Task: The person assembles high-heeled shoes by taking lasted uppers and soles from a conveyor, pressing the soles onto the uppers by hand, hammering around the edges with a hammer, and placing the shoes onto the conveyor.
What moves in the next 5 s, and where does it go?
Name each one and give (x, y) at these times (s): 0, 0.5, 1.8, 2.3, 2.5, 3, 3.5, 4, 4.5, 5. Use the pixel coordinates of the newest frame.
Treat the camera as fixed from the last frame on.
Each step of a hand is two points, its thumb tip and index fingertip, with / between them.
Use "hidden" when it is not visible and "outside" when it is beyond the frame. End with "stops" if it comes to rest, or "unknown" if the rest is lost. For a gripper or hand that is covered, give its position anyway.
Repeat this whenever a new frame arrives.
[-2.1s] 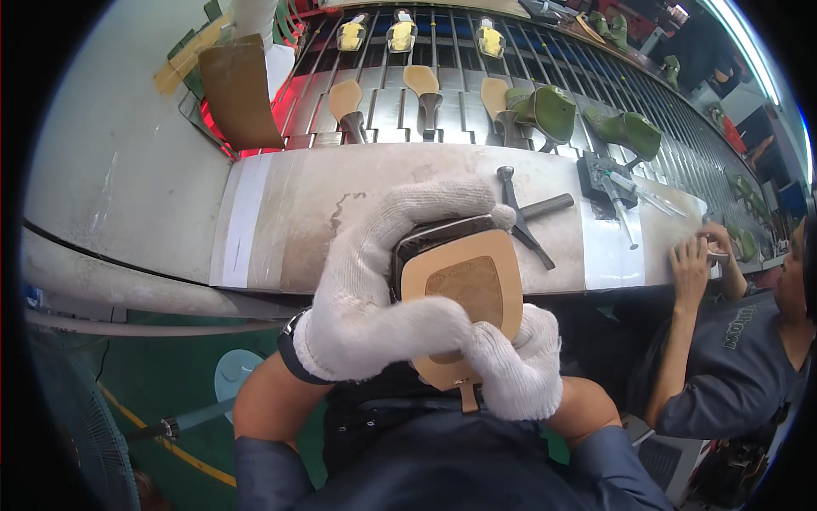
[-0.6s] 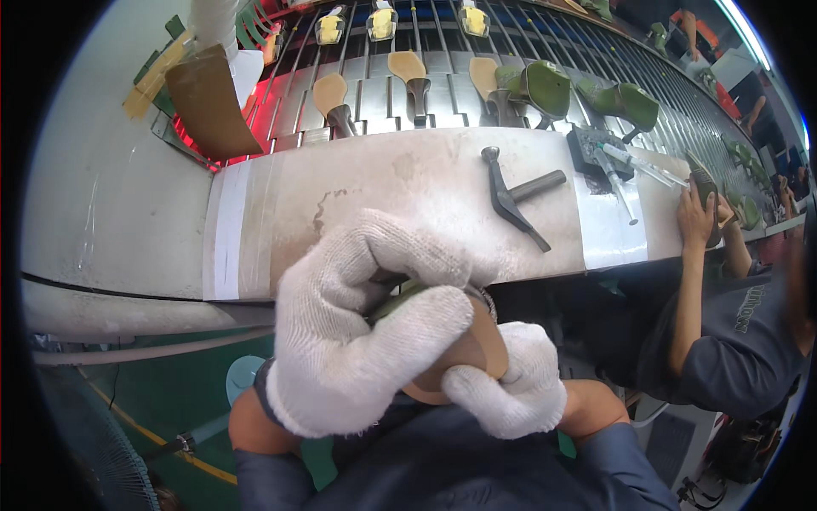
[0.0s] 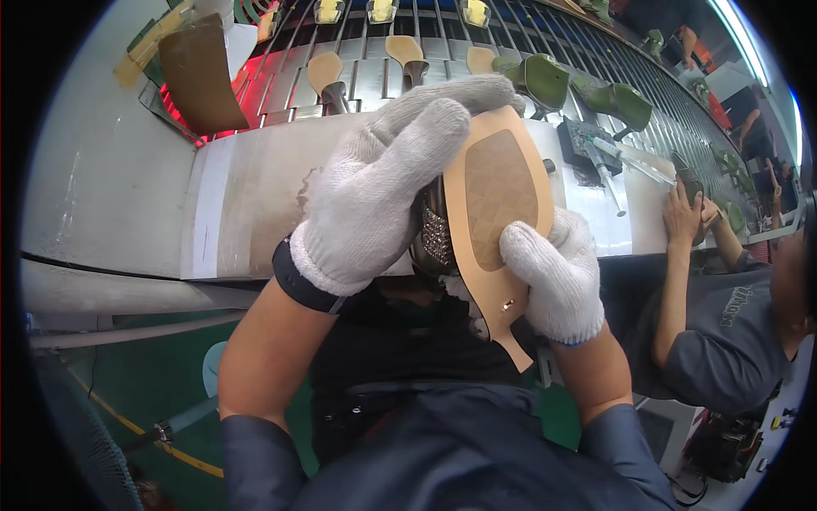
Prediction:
green lasted upper with silver straps: (437, 224) (442, 184) (359, 181) (371, 186) (371, 197) (378, 249) (368, 235) (376, 229) (391, 219) (396, 226)
tan sole with silver heel: (498, 217) (500, 204) (355, 243) (389, 236) (402, 235) (411, 254) (391, 241) (402, 236) (424, 225) (433, 220)
left hand: (438, 90)/(489, 83) (475, 182)/(481, 84) (327, 245)/(316, 208) (343, 240)/(341, 216) (419, 134)/(393, 103) (407, 182)/(420, 160) (333, 129)/(402, 162) (358, 111)/(408, 150) (412, 98)/(429, 122) (420, 122)/(435, 123)
right hand: (501, 226)/(462, 210) (503, 212)/(465, 210) (385, 245)/(392, 234) (444, 213)/(437, 197) (483, 195)/(470, 179) (413, 243)/(403, 203) (408, 236)/(380, 199) (402, 192)/(383, 164) (405, 145)/(430, 144) (439, 186)/(445, 161)

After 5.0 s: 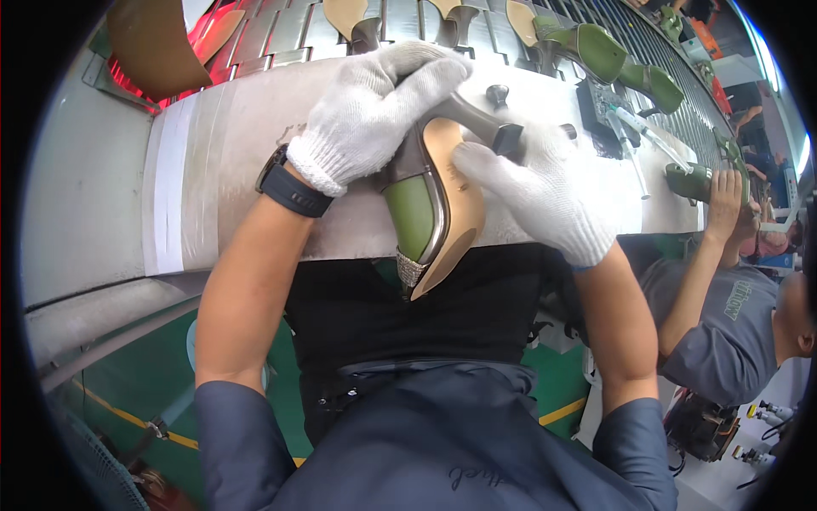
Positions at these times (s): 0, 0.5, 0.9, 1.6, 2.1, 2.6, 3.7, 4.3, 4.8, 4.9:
green lasted upper with silver straps: (411, 198) (415, 201) (416, 201) (365, 175) (349, 201) (365, 174) (414, 150) (423, 148) (424, 138) (423, 139)
tan sole with silver heel: (457, 192) (463, 195) (464, 193) (383, 214) (381, 233) (384, 216) (420, 210) (434, 193) (449, 173) (454, 166)
cobbler's hammer: (523, 121) (523, 121) (523, 121) (523, 121) (523, 121) (523, 121) (523, 121) (522, 144) (541, 158) (586, 129)
left hand: (451, 69)/(465, 72) (463, 133)/(473, 71) (460, 115)/(469, 68) (369, 250)/(338, 203) (375, 220)/(367, 181) (365, 209)/(363, 193) (405, 200)/(398, 110) (415, 183)/(415, 110) (450, 149)/(439, 94) (446, 154)/(440, 95)
right hand: (466, 149)/(472, 120) (457, 151)/(448, 140) (443, 174)/(460, 144) (430, 202)/(410, 135) (406, 215)/(401, 200) (405, 204)/(393, 171) (450, 183)/(449, 147) (544, 149)/(527, 108) (520, 146)/(505, 112) (555, 111)/(530, 90)

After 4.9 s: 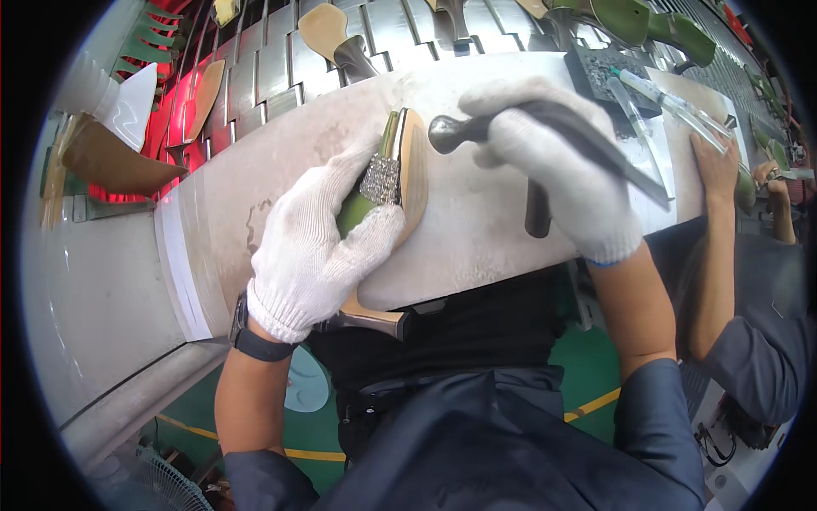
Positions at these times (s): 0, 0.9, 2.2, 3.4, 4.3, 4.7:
green lasted upper with silver straps: (364, 198) (371, 197) (365, 217) (356, 206) (372, 197) (374, 197)
tan sole with silver heel: (406, 217) (386, 244) (362, 277) (351, 266) (399, 224) (398, 216)
cobbler's hammer: (543, 141) (493, 193) (408, 347) (392, 355) (513, 220) (478, 98)
left hand: (390, 209)/(375, 138) (371, 196)/(371, 165) (327, 210)/(340, 184) (327, 208)/(334, 181) (392, 223)/(351, 134) (393, 218)/(362, 126)
right hand: (494, 127)/(462, 104) (435, 229)/(411, 173) (388, 332)/(369, 291) (386, 332)/(366, 295) (464, 209)/(439, 162) (408, 87)/(402, 92)

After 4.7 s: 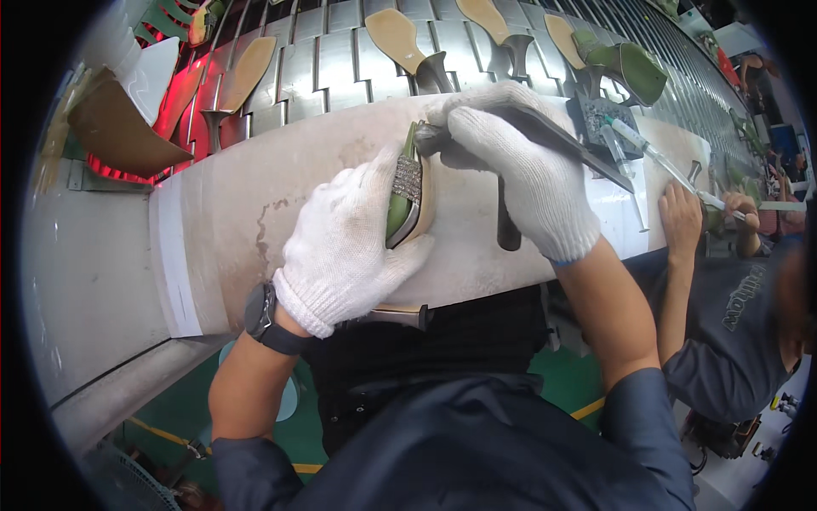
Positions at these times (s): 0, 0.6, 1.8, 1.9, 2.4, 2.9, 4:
green lasted upper with silver straps: (400, 211) (387, 206) (394, 219) (386, 206) (329, 241) (293, 316) (289, 266)
tan sole with silver heel: (420, 230) (415, 222) (407, 246) (401, 230) (367, 244) (383, 335) (329, 255)
cobbler's hammer: (523, 141) (499, 125) (531, 216) (538, 200) (542, 232) (580, 410) (460, 324)
left hand: (414, 231)/(397, 143) (399, 220)/(377, 151) (402, 241)/(378, 176) (396, 247)/(366, 156) (394, 266)/(337, 143) (418, 311)/(387, 249) (384, 316)/(330, 300)
right hand: (461, 119)/(449, 121) (459, 95)/(440, 95) (480, 209)/(470, 197) (508, 180)/(494, 175) (490, 218)/(478, 200) (433, 421)/(414, 375) (406, 339)/(398, 301)

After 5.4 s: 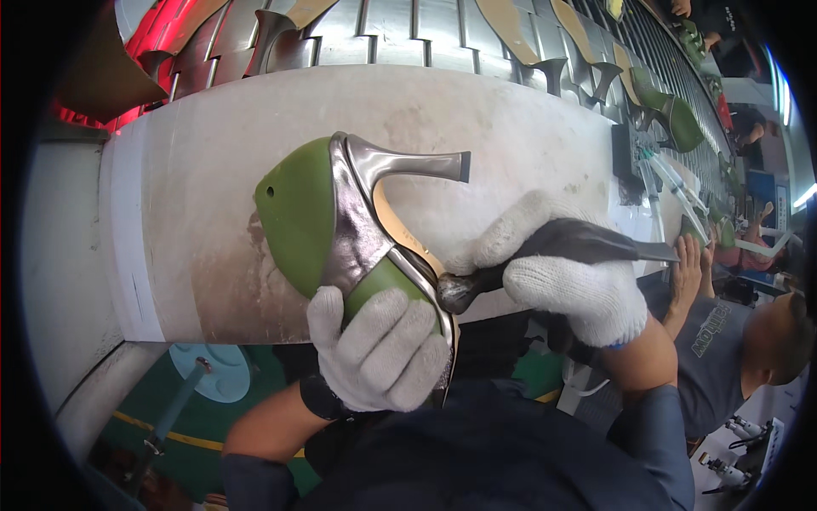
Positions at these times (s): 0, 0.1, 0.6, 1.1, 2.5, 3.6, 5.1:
green lasted upper with silver straps: (351, 249) (354, 249) (362, 252) (353, 245) (318, 243) (367, 155) outside
tan sole with silver heel: (408, 236) (408, 235) (417, 231) (435, 256) (375, 240) (368, 256) hidden
cobbler's hammer: (555, 249) (546, 229) (532, 191) (503, 171) (533, 302) (469, 204) (469, 204)
left hand: (431, 320)/(438, 335) (432, 322)/(442, 339) (449, 332)/(453, 344) (441, 332)/(445, 337) (422, 320)/(383, 314) (272, 239)/(253, 182) (325, 250)/(314, 226)
right hand: (511, 279)/(484, 251) (498, 259)/(474, 235) (454, 245)/(433, 216) (391, 205)/(394, 187) (461, 323)/(454, 295) (489, 200)/(437, 135) (413, 4)/outside

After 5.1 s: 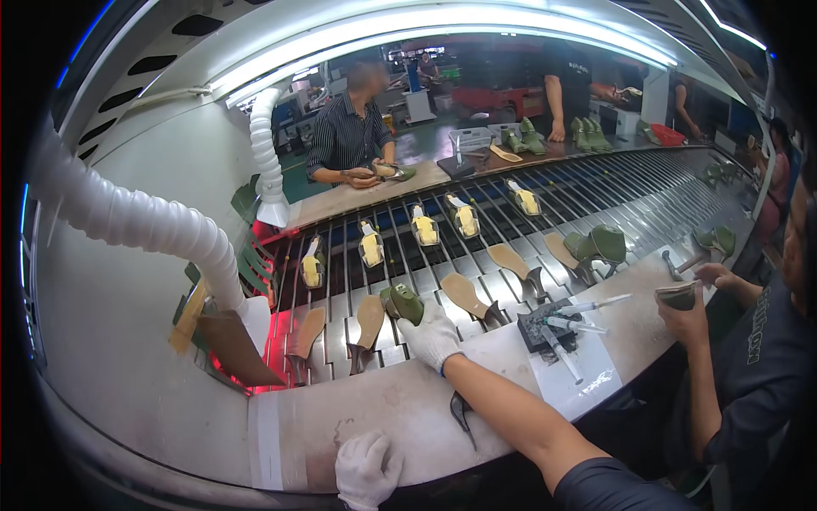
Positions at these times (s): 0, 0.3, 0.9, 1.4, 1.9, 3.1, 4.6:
green lasted upper with yellow glued bottom: (523, 198) (523, 198) (523, 198) (523, 198) (523, 198) (394, 318) (271, 433)
tan sole with dark metallic heel: (470, 299) (470, 299) (470, 299) (470, 299) (470, 299) (470, 299) (416, 382)
tan sole with dark metallic heel: (562, 253) (562, 253) (562, 253) (562, 253) (558, 192) (547, 246) (547, 246)
left hand: (398, 452)/(388, 438) (392, 453)/(383, 440) (389, 455)/(380, 438) (385, 470)/(374, 451) (399, 445)/(394, 423) (385, 432)/(364, 405) (283, 454)/(257, 415)
right hand: (404, 318)/(422, 300) (400, 319)/(419, 298) (390, 264)/(406, 247) (563, 279)/(566, 272) (556, 192)/(564, 203) (413, 324)/(417, 319) (378, 392)/(376, 422)

